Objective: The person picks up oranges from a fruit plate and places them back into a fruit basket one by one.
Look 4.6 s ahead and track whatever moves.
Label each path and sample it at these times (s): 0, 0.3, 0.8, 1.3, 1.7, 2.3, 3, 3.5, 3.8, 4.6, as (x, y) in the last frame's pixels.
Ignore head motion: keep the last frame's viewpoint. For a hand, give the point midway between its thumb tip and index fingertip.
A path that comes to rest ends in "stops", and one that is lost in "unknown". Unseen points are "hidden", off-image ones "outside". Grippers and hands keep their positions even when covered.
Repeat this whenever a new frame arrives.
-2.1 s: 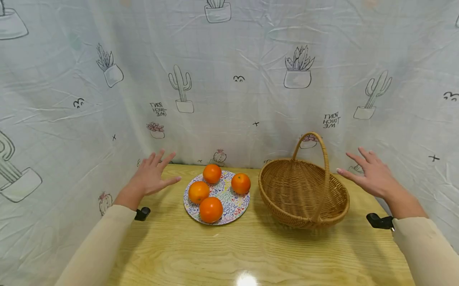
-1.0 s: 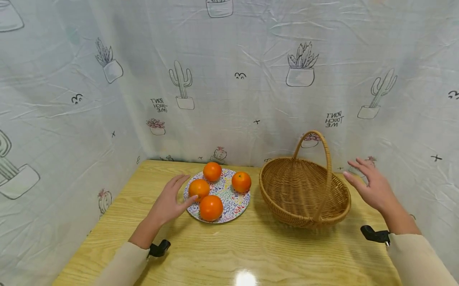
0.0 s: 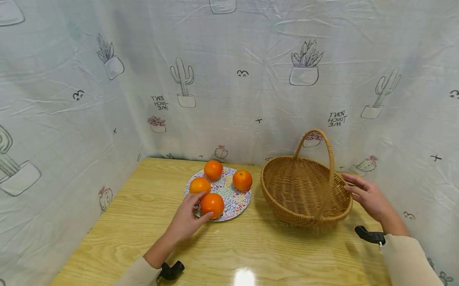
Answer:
large orange: (212, 206) (212, 205) (213, 206) (213, 206) (215, 206) (221, 192) (230, 182) (239, 172) (245, 167) (269, 164)
left hand: (207, 204) (210, 205) (211, 204) (212, 205) (213, 205) (221, 190) (230, 179) (238, 169) (245, 162) (269, 157)

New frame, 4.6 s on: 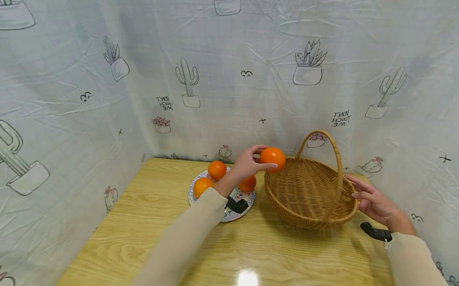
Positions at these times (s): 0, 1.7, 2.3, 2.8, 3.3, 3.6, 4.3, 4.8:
large orange: (273, 160) (305, 173) (305, 194) stops
left hand: (272, 156) (302, 171) (299, 173) (298, 166) (278, 165) (262, 168) (231, 176) (213, 179)

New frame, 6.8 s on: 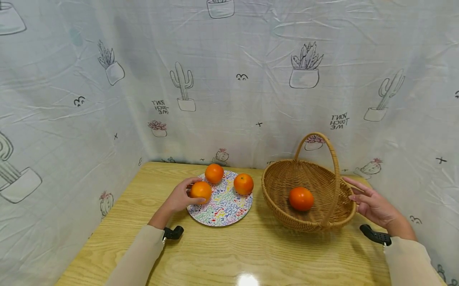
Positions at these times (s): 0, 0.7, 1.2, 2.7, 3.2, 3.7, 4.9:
light-colored orange: (201, 193) (201, 193) (201, 194) (209, 192) (219, 191) (230, 189) (263, 168)
left hand: (200, 190) (200, 191) (200, 191) (208, 190) (218, 187) (231, 185) (265, 169)

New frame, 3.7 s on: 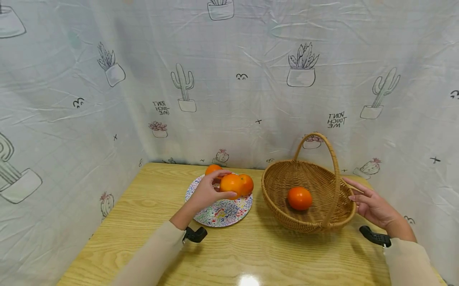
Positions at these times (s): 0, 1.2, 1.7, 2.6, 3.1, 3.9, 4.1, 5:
light-colored orange: (231, 186) (264, 172) (276, 163) (294, 159) (297, 163) (298, 174) (289, 202) (289, 202)
left hand: (232, 184) (265, 168) (277, 160) (295, 156) (298, 160) (298, 172) (297, 172) (287, 167)

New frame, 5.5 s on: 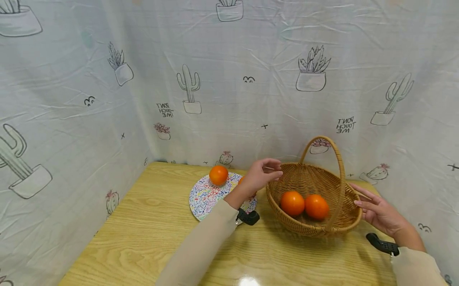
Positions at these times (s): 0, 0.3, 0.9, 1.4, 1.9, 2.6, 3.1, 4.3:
left hand: (281, 169) (273, 170) (258, 171) (242, 175) (228, 174) (213, 169) (216, 168) (218, 172)

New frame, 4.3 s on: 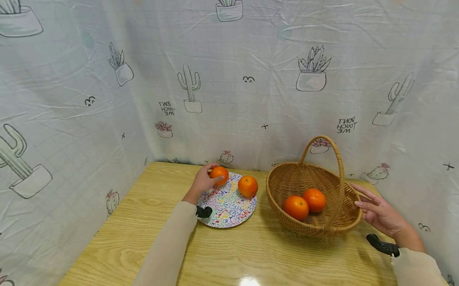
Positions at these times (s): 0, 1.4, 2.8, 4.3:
small orange: (219, 176) (220, 178) (221, 179) (229, 183)
left hand: (218, 172) (220, 172) (220, 175) (228, 179)

